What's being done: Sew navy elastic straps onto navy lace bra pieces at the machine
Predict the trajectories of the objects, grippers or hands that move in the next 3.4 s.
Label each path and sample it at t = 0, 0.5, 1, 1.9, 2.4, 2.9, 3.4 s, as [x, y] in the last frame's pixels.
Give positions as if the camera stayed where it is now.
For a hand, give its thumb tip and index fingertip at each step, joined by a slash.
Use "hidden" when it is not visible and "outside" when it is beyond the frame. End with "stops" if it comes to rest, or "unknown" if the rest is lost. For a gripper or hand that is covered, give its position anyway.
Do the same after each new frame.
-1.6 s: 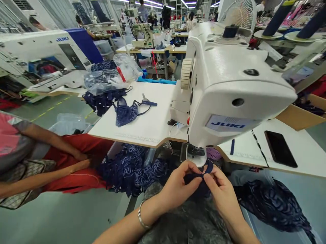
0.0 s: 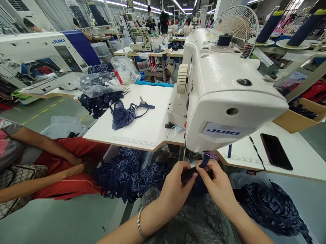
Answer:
navy lace bra piece with elastic strap: [198, 180] [200, 170] [201, 170] [200, 171] [202, 167] [201, 162] [202, 162]
left hand: [192, 174]/[189, 170] [192, 179]/[200, 171] [193, 176]/[201, 169] [192, 177]/[195, 164] [194, 175]/[200, 166] [198, 173]/[199, 159] [199, 172]/[200, 158]
right hand: [200, 168]/[199, 167] [199, 157]/[201, 157] [201, 155]/[201, 152] [201, 156]/[204, 159] [202, 148]/[200, 148] [200, 144]/[199, 142] [200, 145]/[199, 144]

